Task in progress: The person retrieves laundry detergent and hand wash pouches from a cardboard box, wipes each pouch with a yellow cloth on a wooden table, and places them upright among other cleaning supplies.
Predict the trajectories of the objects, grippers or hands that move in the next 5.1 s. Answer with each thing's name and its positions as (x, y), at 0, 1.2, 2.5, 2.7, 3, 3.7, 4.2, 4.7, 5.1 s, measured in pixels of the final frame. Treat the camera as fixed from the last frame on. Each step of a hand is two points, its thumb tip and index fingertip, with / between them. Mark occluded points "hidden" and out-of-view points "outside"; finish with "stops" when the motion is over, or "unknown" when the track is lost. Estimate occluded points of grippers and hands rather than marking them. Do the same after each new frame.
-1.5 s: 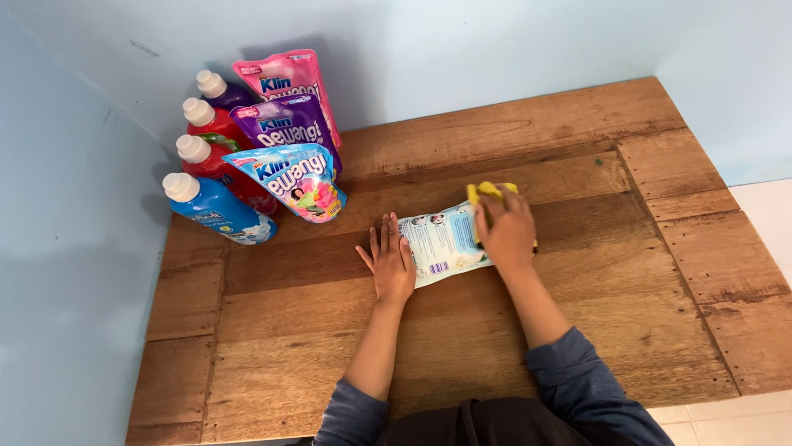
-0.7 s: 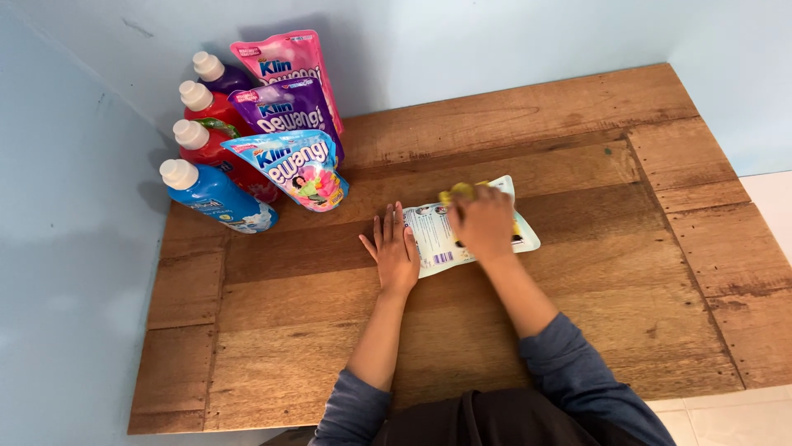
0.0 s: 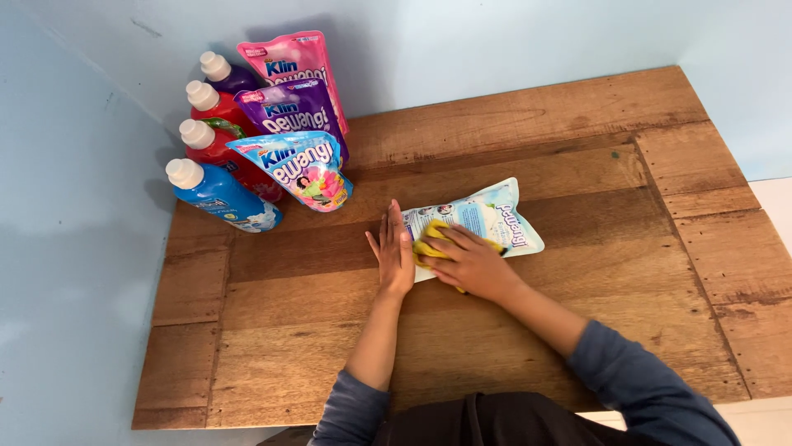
white Klin Pewangi pouch: (470, 229) (458, 228) (464, 229) (464, 227) (463, 224) (393, 203) (384, 209) (313, 220) (284, 212)
yellow cloth: (448, 250) (475, 211) (531, 222) (557, 220) (571, 219) (558, 224) stops
left hand: (405, 232)/(392, 203) (421, 232)/(413, 206) (455, 247)/(438, 212) (468, 260)/(477, 231) (470, 254)/(477, 247) (350, 207)/(355, 206) (397, 248)/(369, 231) (332, 256)/(304, 235) (307, 247)/(277, 226)
right hand: (436, 275)/(429, 260) (462, 203)/(464, 192) (517, 228)/(508, 207) (538, 221)/(535, 198) (549, 213)/(556, 192) (442, 252)/(446, 219) (406, 251)/(413, 209) (353, 258)/(359, 221) (328, 247)/(333, 217)

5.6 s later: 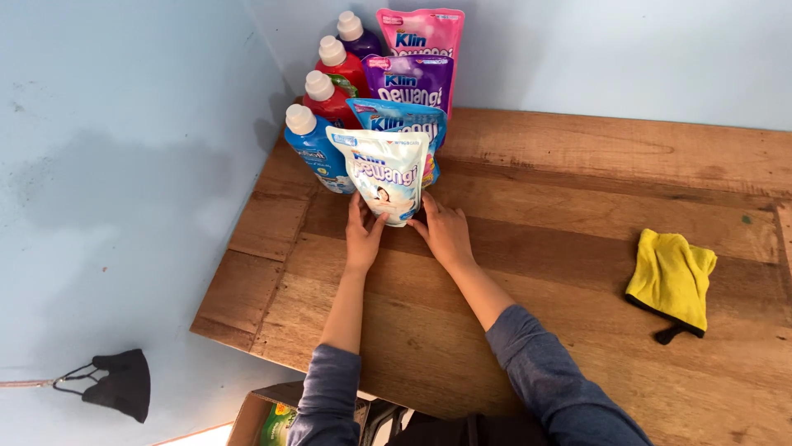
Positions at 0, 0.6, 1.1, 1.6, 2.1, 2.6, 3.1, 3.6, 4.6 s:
teal hand wash pouch: hidden hidden (317, 428) (317, 428) (317, 428) (327, 408) outside outside outside
left hand: (387, 214)/(361, 185) (366, 301)/(348, 275) outside outside outside outside outside outside outside
right hand: (409, 222)/(423, 192) (392, 261)/(403, 255) (278, 433)/(280, 423) (319, 400)/(322, 394) (330, 387)/(333, 381) (347, 377)/(350, 372) outside outside/(226, 441) (352, 382)/(359, 371)

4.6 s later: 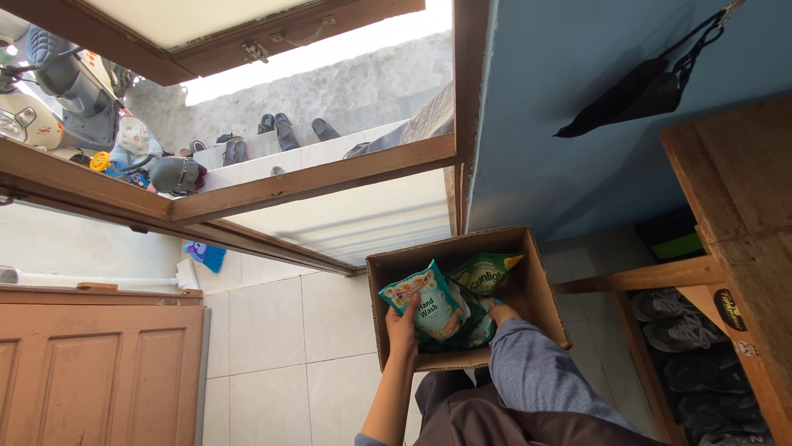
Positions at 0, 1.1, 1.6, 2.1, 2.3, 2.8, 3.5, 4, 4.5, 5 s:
teal hand wash pouch: (426, 306) (415, 306) (420, 314) (436, 332) (483, 350) outside outside outside stops
teal hand wash pouch: hidden (481, 331) (480, 325) (534, 329) (594, 359) outside outside outside outside outside
left hand: (416, 296)/(415, 292) (409, 297)/(407, 294) (412, 305)/(411, 301) (425, 312)/(427, 306) (472, 320)/(476, 314) (726, 392)/(717, 385) outside outside outside outside
right hand: (474, 301)/(482, 300) (478, 326)/(488, 324) (484, 315)/(493, 311) (558, 326)/(555, 316) (636, 383)/(647, 370) outside outside outside outside outside

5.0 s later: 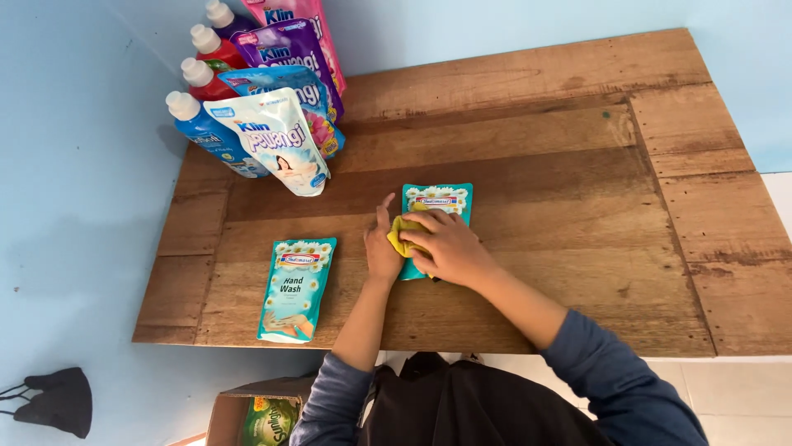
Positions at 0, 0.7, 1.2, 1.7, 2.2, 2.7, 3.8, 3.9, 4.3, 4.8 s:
yellow cloth: (415, 238) (444, 201) (446, 247) (438, 195) (450, 245) (451, 203) (444, 167) (441, 166) (457, 205) (444, 174)
teal hand wash pouch: (434, 230) (435, 236) (435, 233) (440, 239) (440, 237) (441, 238) (441, 212) stops
left hand: (409, 225)/(391, 194) (403, 224)/(394, 198) (404, 223)/(395, 198) (403, 225)/(392, 196) (405, 226)/(397, 199) (407, 228)/(398, 201) (407, 203)/(389, 176) (407, 199)/(388, 174) (411, 205)/(395, 176) (412, 201)/(396, 171)
right hand: (414, 252)/(403, 239) (420, 209)/(423, 193) (420, 267)/(414, 256) (409, 210)/(410, 195) (432, 270)/(420, 254) (430, 231)/(422, 221) (414, 184)/(411, 174) (421, 189)/(410, 181) (429, 236)/(421, 218) (415, 192)/(412, 169)

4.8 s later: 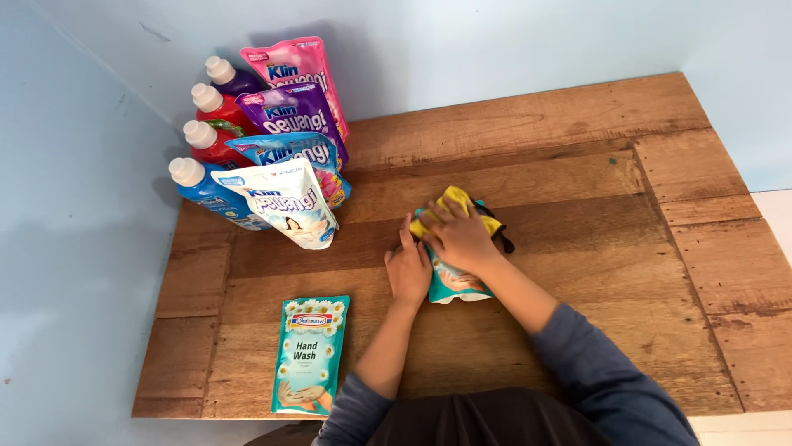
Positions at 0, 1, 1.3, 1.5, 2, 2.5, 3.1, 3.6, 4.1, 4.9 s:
yellow cloth: (455, 218) (474, 210) (469, 264) (465, 256) (461, 202) (554, 223) (553, 220) (482, 251) (444, 233) (445, 214)
teal hand wash pouch: (455, 254) (454, 251) (450, 248) (451, 247) (453, 248) (432, 244) (443, 241) (447, 245) stops
left hand: (422, 244)/(406, 215) (420, 241)/(411, 216) (420, 242)/(412, 218) (421, 240)/(413, 217) (419, 239)/(409, 214) (404, 233)/(391, 227) (469, 222)/(465, 201) (418, 242)/(413, 247) (410, 240)/(410, 243) (429, 242)/(410, 216)
right hand: (426, 236)/(423, 212) (443, 218)/(444, 197) (446, 290)/(432, 272) (432, 268)/(423, 246) (433, 202)/(430, 184) (516, 213)/(534, 192) (514, 216)/(537, 211) (472, 254)/(466, 236) (422, 232)/(432, 227) (423, 230)/(419, 207)

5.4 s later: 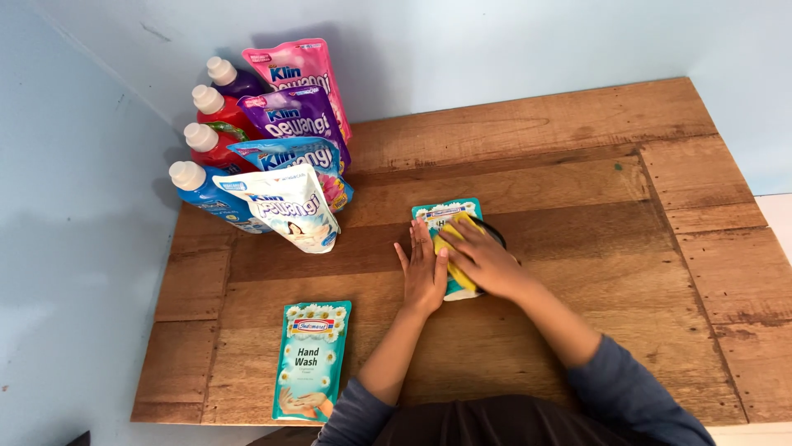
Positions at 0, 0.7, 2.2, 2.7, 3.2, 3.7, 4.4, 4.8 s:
yellow cloth: (465, 248) (489, 271) (457, 205) (549, 217) (557, 219) stops
teal hand wash pouch: (450, 248) (453, 247) (452, 247) (454, 245) (428, 237) (447, 253) (436, 231) (429, 215)
left hand: (444, 250)/(419, 221) (448, 251)/(421, 221) (445, 244)/(413, 216) (436, 244)/(422, 255) (443, 232)/(438, 240) (436, 223)/(424, 213) (401, 229)/(404, 222) (417, 236)/(399, 216)
right hand: (451, 254)/(443, 233) (474, 274)/(467, 245) (432, 212)/(429, 192) (520, 212)/(527, 188) (527, 211)/(534, 190) (526, 211)/(532, 190) (464, 239)/(468, 236) (465, 221)/(468, 213)

